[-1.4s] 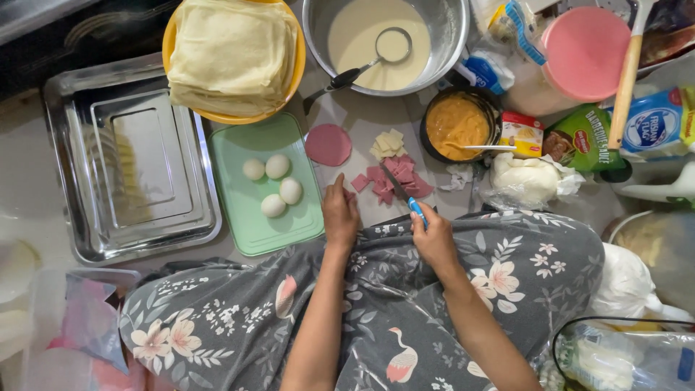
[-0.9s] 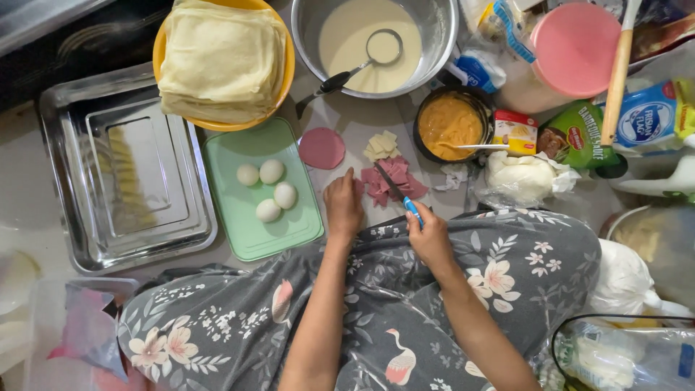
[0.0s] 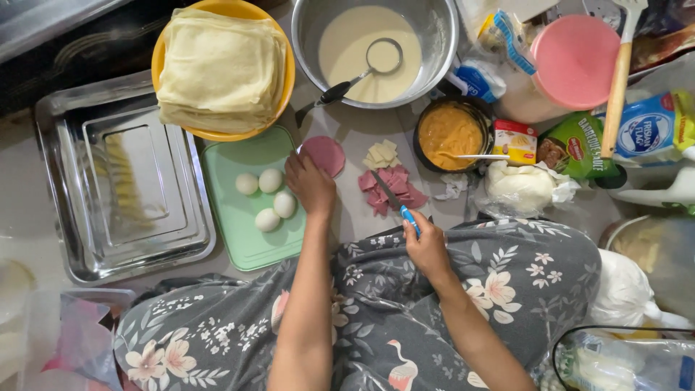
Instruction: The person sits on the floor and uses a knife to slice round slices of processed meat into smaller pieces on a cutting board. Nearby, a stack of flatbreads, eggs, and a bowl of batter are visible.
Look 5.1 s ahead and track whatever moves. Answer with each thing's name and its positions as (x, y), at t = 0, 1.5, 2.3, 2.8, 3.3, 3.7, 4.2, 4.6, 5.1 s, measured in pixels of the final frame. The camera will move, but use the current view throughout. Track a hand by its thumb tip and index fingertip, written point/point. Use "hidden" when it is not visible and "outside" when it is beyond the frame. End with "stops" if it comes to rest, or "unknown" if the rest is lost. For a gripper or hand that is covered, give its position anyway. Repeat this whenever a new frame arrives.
small knife with blue handle: (396, 204) (359, 211) (356, 209) (359, 211) (378, 235) (346, 217) (345, 216) (359, 232) (390, 218)
pink slice of processed meat: (323, 156) (339, 201) stops
left hand: (321, 171)/(303, 150) (349, 219)/(312, 188) (350, 218)/(306, 185) (352, 218)/(319, 183) (349, 223)/(310, 187) (339, 226)/(303, 190) (338, 222)/(304, 188) (337, 221)/(307, 191) (332, 215)/(309, 190)
right hand: (406, 221)/(404, 213) (369, 230)/(369, 216) (364, 227)/(363, 215) (371, 232)/(372, 222) (389, 256)/(390, 246) (354, 235)/(355, 223) (352, 233)/(354, 225) (372, 253)/(374, 248) (399, 238)/(396, 230)

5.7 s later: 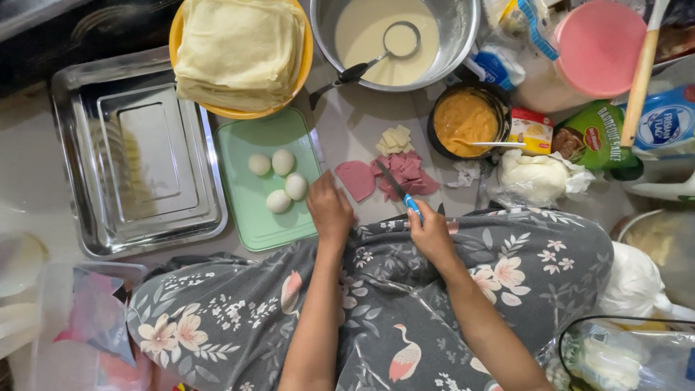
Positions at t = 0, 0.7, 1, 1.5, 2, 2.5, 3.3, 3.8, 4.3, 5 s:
small knife with blue handle: (401, 192) (397, 191) (396, 190) (396, 190) (378, 198) (368, 197) (379, 215) (358, 204) (357, 203) (408, 195)
left hand: (340, 193)/(328, 171) (337, 192)/(323, 170) (349, 184)/(345, 156) (351, 197)/(350, 171) (342, 192)/(332, 173) (345, 193)/(333, 178) (346, 192)/(334, 183) (343, 195)/(333, 180) (342, 192)/(334, 181) (345, 192)/(344, 183)
right hand: (411, 211)/(407, 204) (407, 210)/(404, 203) (407, 208)/(403, 202) (406, 209)/(403, 201) (388, 216)/(386, 205) (379, 215)/(379, 203) (388, 237)/(390, 228) (368, 225)/(368, 213) (367, 220)/(368, 211) (417, 216)/(419, 208)

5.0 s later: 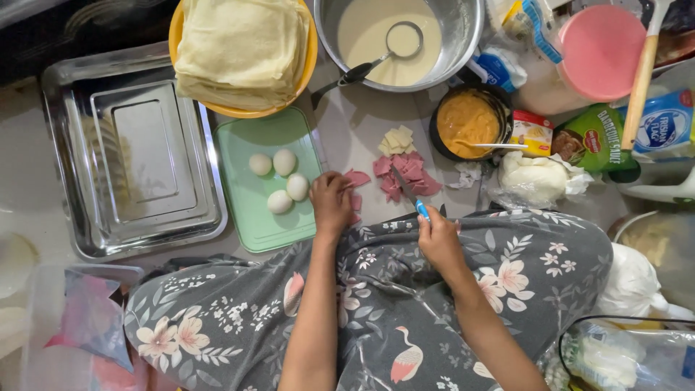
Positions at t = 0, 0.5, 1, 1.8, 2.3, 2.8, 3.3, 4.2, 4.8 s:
small knife with blue handle: (412, 195) (414, 193) (417, 189) (409, 190) (404, 194) (401, 194) (401, 194) (400, 195) (376, 203)
pink slice of processed meat: (355, 181) (360, 180) (365, 186) (346, 203) (352, 200) (346, 182) (348, 183) (354, 176) (358, 181)
left hand: (349, 192)/(348, 183) (350, 188)/(356, 181) (366, 188)/(366, 182) (326, 199)/(326, 186) (345, 201)/(343, 194) (323, 198)/(324, 189) (326, 186)/(327, 184) (357, 190)/(344, 170) (348, 199)/(337, 175)
right hand: (421, 217)/(423, 209) (421, 213)/(420, 207) (424, 209)/(422, 202) (418, 211)/(416, 202) (414, 213)/(411, 205) (410, 212)/(409, 204) (409, 212)/(407, 205) (409, 213)/(406, 206) (388, 222)/(387, 209)

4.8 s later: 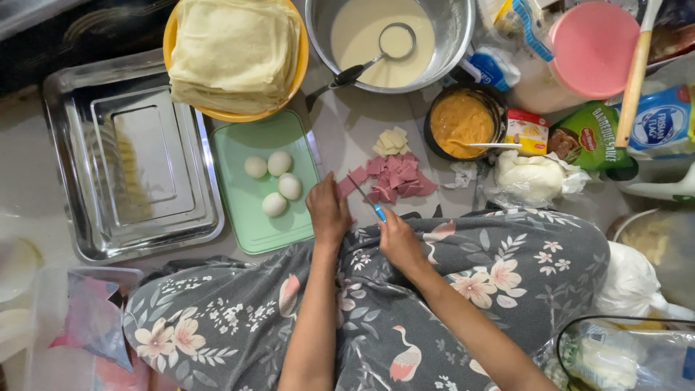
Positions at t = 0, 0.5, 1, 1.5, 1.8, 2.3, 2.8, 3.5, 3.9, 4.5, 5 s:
small knife with blue handle: (370, 203) (371, 201) (372, 200) (371, 201) (380, 214) (363, 210) (361, 207) (382, 211) (396, 194) stops
pink slice of processed meat: (352, 181) (350, 184) (354, 180) (355, 178) (356, 179) (350, 184) (350, 183) (352, 183) (355, 181) (363, 181) (345, 217)
left hand: (343, 200)/(331, 176) (343, 201)/(329, 176) (349, 192)/(342, 171) (351, 188)/(345, 171) (351, 190)/(345, 171) (343, 203)/(326, 178) (343, 200)/(329, 176) (343, 201)/(332, 178) (348, 195)/(340, 170) (363, 186)/(348, 161) (333, 216)/(331, 194)
right hand: (382, 222)/(382, 210) (381, 224)/(383, 211) (383, 223)/(384, 212) (381, 222)/(381, 212) (388, 235)/(390, 226) (374, 230)/(375, 218) (371, 228)/(371, 216) (393, 234)/(394, 225) (403, 214)/(405, 206) stops

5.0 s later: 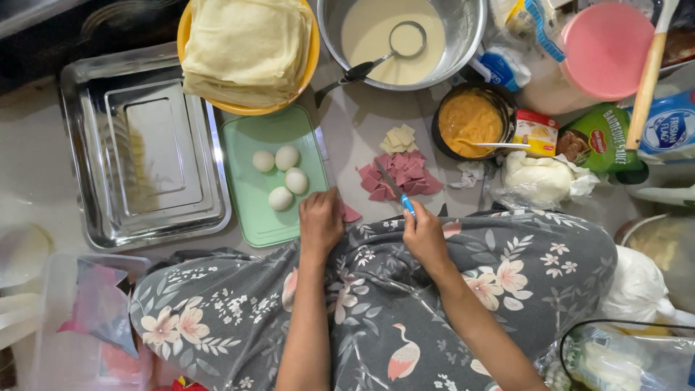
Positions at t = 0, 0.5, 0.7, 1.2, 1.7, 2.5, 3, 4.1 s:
small knife with blue handle: (399, 191) (396, 194) (397, 194) (377, 211) (376, 210) (388, 221) (372, 218) (406, 201)
pink slice of processed meat: (349, 213) (350, 220) (352, 198) (352, 195) (352, 195) (355, 192) (351, 196) (360, 190)
left hand: (336, 211)/(336, 190) (343, 219)/(342, 214) (351, 202)/(346, 196) (350, 208)/(341, 184) (354, 209)/(341, 180) (354, 204)/(345, 179) (347, 211)/(332, 183) (353, 194)/(352, 182)
right hand: (406, 212)/(406, 202) (404, 214)/(403, 205) (403, 214)/(402, 206) (387, 230)/(387, 221) (386, 230)/(387, 219) (402, 241)/(402, 233) (382, 237)/(383, 225) (417, 221)/(416, 208)

